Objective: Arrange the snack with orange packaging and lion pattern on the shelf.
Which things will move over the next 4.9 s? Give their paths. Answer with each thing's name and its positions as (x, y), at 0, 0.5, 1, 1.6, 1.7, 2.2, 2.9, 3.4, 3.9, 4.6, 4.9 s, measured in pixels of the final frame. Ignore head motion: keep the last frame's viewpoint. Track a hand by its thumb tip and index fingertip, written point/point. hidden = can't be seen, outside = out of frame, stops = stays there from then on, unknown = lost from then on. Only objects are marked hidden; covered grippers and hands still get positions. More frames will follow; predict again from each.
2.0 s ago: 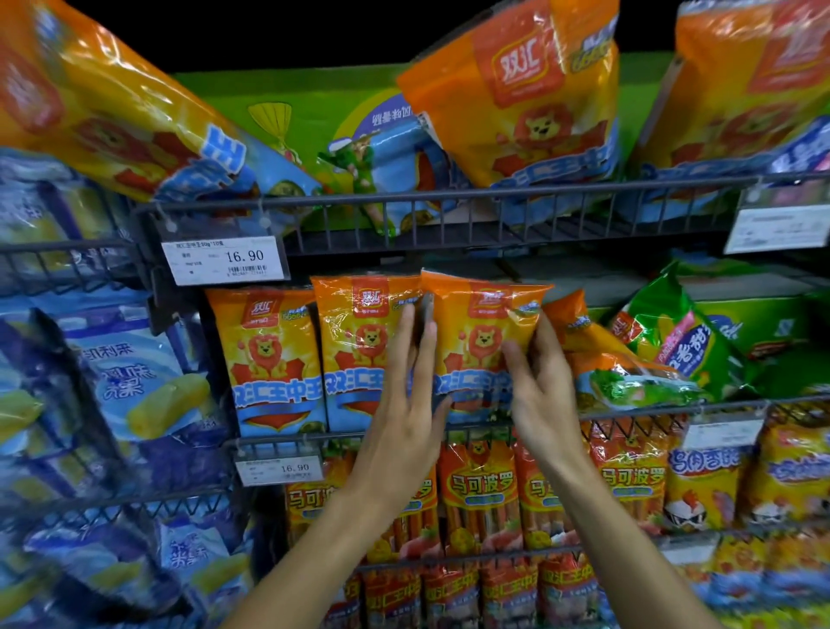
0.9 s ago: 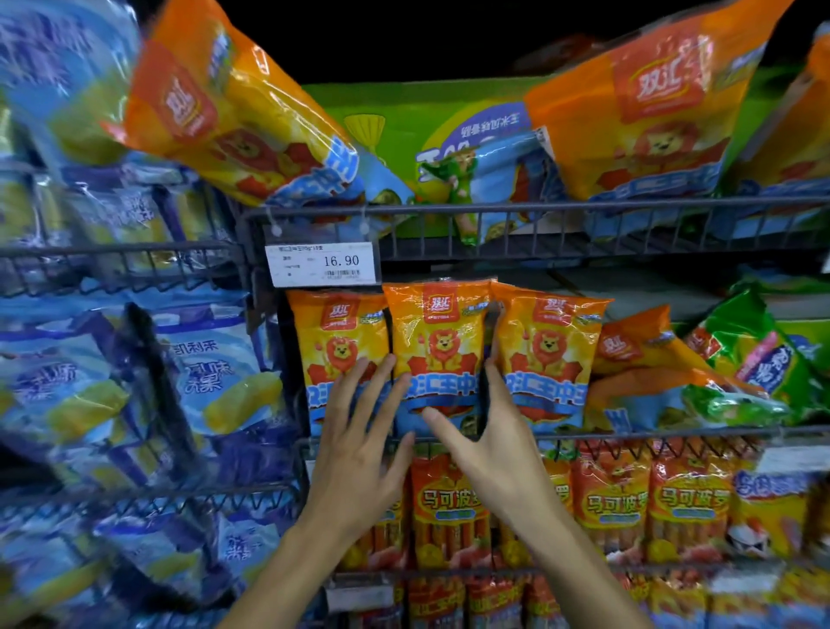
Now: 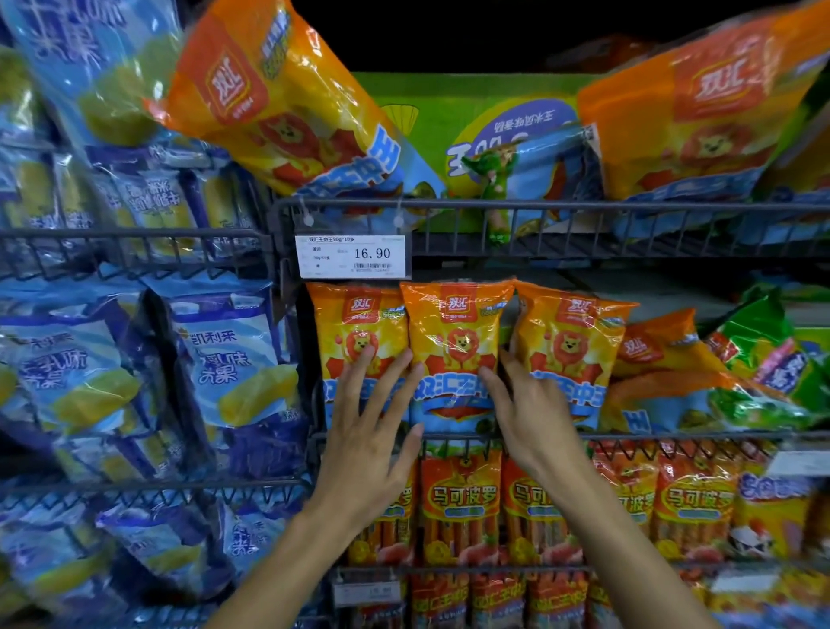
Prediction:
orange lion snack pack: (681, 396) (681, 396) (681, 396) (681, 396) (681, 396) (681, 396) (681, 396) (661, 401) (675, 397) (618, 362) (587, 351)
orange lion snack pack: (655, 350) (655, 350) (655, 350) (655, 350) (655, 350) (655, 350) (655, 350) (655, 350) (725, 354) (814, 347) (814, 347)
left hand: (422, 419)/(416, 362) (446, 417)/(441, 357) (541, 413)/(543, 354) (543, 379)/(543, 323) (546, 363)/(544, 306) (537, 369)/(544, 306) (703, 448)/(681, 362) (714, 424)/(676, 364) (719, 423)/(703, 357) (662, 354)/(638, 327) (622, 349)/(582, 331)
right hand: (483, 370)/(494, 349) (472, 436)/(485, 375) (556, 412)/(626, 347) (555, 392)/(598, 328) (555, 386)/(598, 323) (548, 365)/(582, 305) outside (750, 380)/(695, 350) (798, 386)/(781, 355) outside (685, 416)/(673, 411)

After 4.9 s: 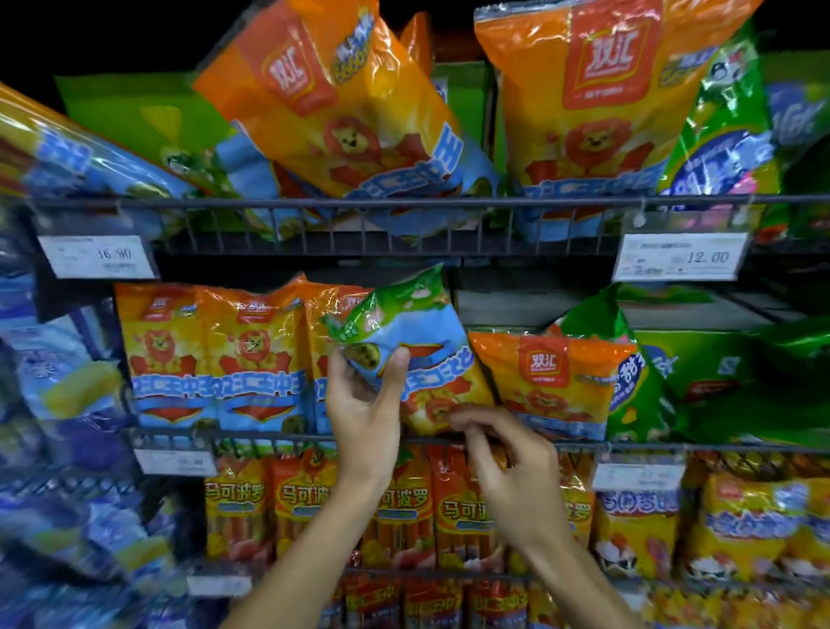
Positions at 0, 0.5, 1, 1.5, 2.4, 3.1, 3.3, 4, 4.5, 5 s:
orange lion snack pack: (418, 353) (400, 351) (425, 372) (434, 409) (472, 329) (474, 360) (473, 355) (484, 362) (456, 358) (456, 359)
left hand: (394, 351)/(370, 332) (357, 355)/(342, 340) (358, 416)/(354, 391) (369, 372)/(365, 361) (440, 380)/(436, 354) (491, 402)/(474, 361) (489, 392)/(470, 356) (465, 387)/(446, 329) (390, 402)/(393, 349) (407, 404)/(416, 353)
right hand: (471, 423)/(452, 417) (473, 411)/(496, 354) (488, 394)/(514, 351) (496, 399)/(522, 358) (529, 379)/(532, 325) (498, 393)/(506, 341) (501, 388)/(505, 338) (487, 396)/(499, 349) (467, 379)/(474, 350) (463, 381)/(469, 357)

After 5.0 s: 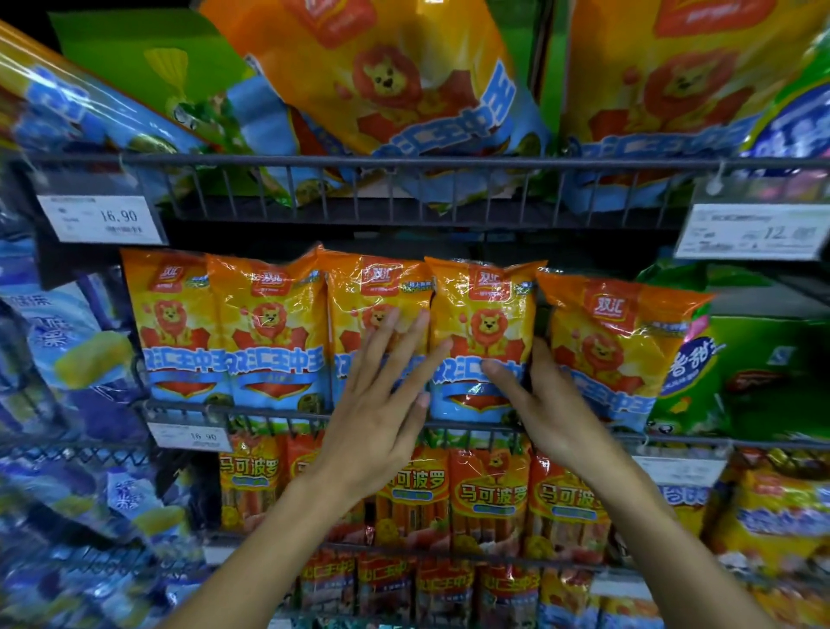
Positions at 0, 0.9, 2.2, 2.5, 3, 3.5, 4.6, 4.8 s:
orange lion snack pack: (612, 350) (612, 350) (600, 380) (599, 368) (626, 352) (605, 341) stops
green corn snack pack: (690, 363) (690, 363) (645, 353) (703, 342) (714, 349) stops
left hand: (429, 386)/(440, 333) (452, 345)/(455, 287) (583, 407)/(571, 363) (581, 382)/(569, 365) (597, 357)/(571, 323) (585, 337)/(541, 318) (566, 373)/(569, 313) (568, 371)/(573, 311)
right hand: (490, 364)/(495, 339) (467, 375)/(502, 308) (675, 372)/(682, 340) (744, 358)/(733, 339) (693, 411)/(713, 365) (657, 353)/(652, 334) (625, 367)/(627, 393) (625, 373)/(629, 395)

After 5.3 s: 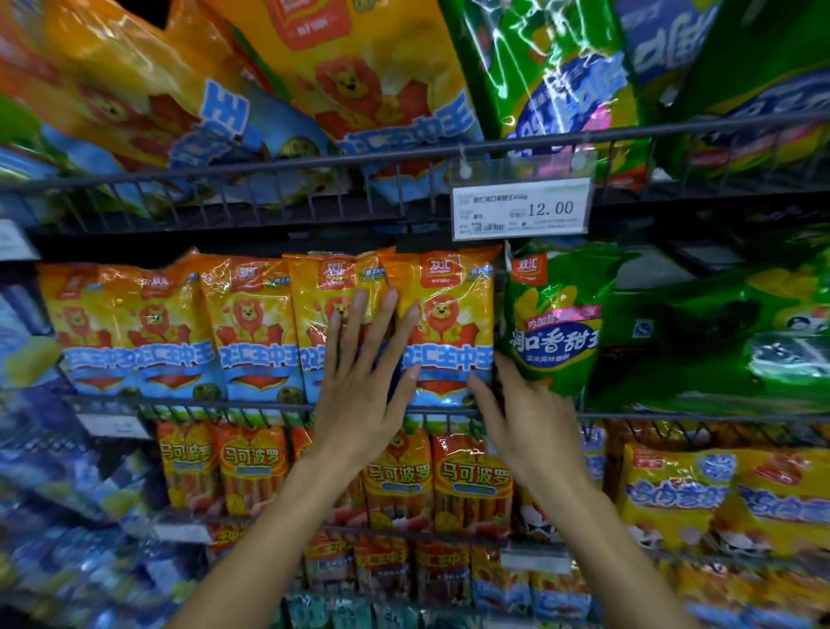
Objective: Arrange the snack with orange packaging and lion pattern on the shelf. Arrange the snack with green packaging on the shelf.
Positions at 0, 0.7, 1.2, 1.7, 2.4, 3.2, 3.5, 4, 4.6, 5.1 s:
left hand: (415, 363)/(407, 307) (437, 396)/(435, 334) (505, 391)/(502, 332) (503, 387)/(494, 325) (530, 366)/(512, 305) (488, 377)/(493, 318) (496, 383)/(501, 323) (507, 390)/(512, 328) (525, 381)/(530, 319) (734, 433)/(722, 325)
right hand: (471, 380)/(486, 349) (536, 422)/(569, 354) (566, 344)/(605, 303) (541, 347)/(554, 314) (571, 346)/(615, 292) (548, 330)/(590, 306) (542, 332)/(587, 317) (543, 388)/(601, 316) (579, 417)/(579, 359) (816, 435)/outside

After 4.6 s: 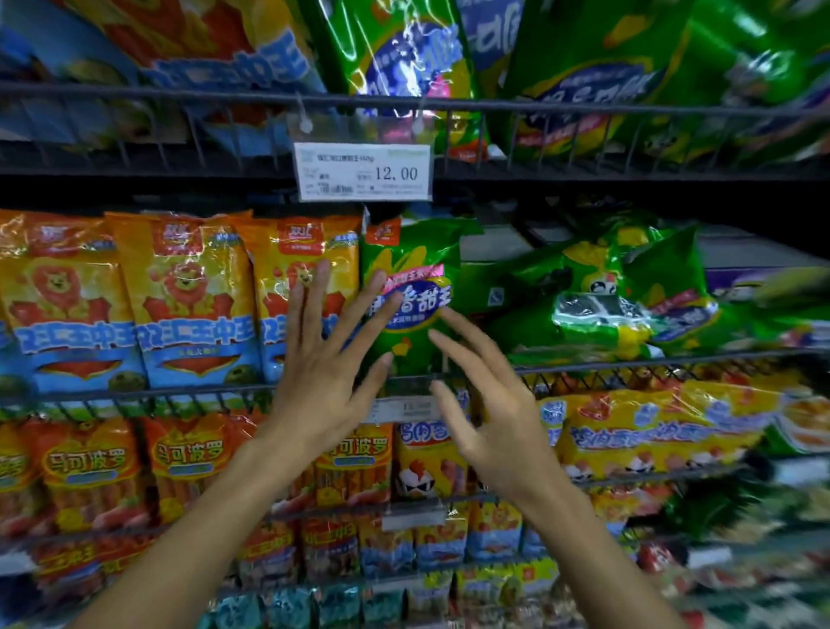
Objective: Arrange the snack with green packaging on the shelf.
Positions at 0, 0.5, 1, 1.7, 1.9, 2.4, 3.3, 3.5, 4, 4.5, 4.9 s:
green corn snack pack: (586, 324) (577, 327) (541, 324) (476, 296) (452, 290) (522, 373) (547, 460) (536, 460) (511, 417) (430, 382) (427, 345)
green corn snack pack: (577, 272) (577, 272) (577, 272) (577, 272) (577, 272) (577, 272) (577, 272) (577, 272) (577, 272) (577, 272) (520, 333)
left hand: (388, 349)/(392, 288) (549, 379)/(539, 287) (542, 357)/(512, 325) (477, 331)/(456, 314) (440, 322)/(412, 323) (515, 397)/(457, 367) (583, 492)/(533, 441) (551, 475)/(521, 438) (568, 471)/(494, 420) (483, 421)/(414, 386) (470, 382)/(407, 349)
right hand: (434, 377)/(432, 324) (607, 376)/(615, 357) (589, 366)/(589, 336) (568, 371)/(579, 308) (570, 375)/(583, 309) (618, 435)/(584, 382) (605, 430)/(569, 380) (589, 464)/(575, 388) (554, 477)/(531, 440) (585, 383)/(565, 334) (518, 352)/(511, 310)

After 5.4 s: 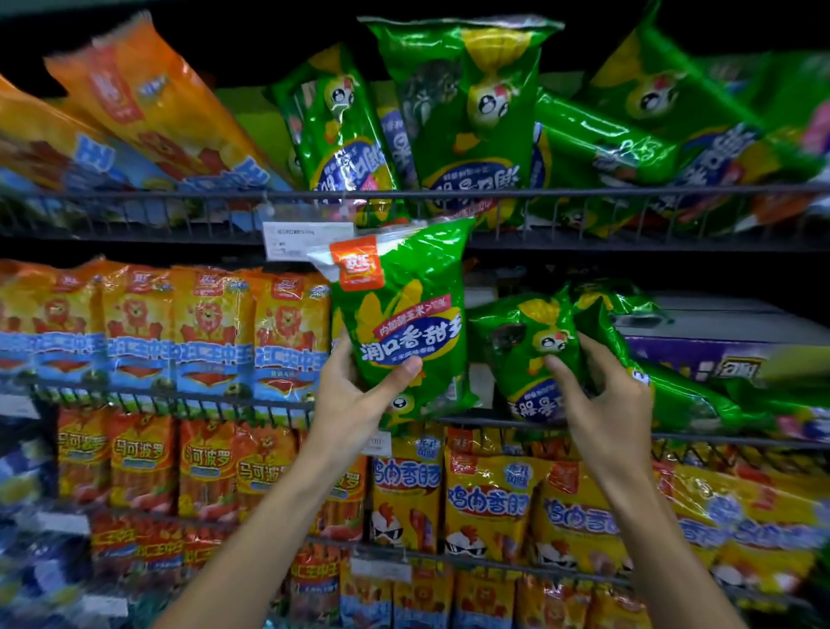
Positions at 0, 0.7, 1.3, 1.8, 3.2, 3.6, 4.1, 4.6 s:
green corn snack pack: (405, 324) (449, 338) (455, 354) (455, 347) (453, 343) (446, 343) stops
green corn snack pack: (529, 359) (551, 359) (553, 361) (553, 361) (553, 361) (553, 361) (554, 363) (558, 367)
left hand: (421, 355)/(394, 321) (456, 367)/(419, 324) (449, 370)/(401, 313) (425, 375)/(421, 321) (462, 358)/(467, 303) (462, 391)/(468, 337) (524, 431)/(512, 362) (530, 423)/(517, 358)
right hand: (549, 368)/(574, 335) (567, 367)/(597, 335) (467, 411)/(506, 359) (469, 362)/(480, 375) (459, 374)/(490, 314) (556, 416)/(562, 380) (565, 400)/(613, 351) (571, 403)/(604, 355)

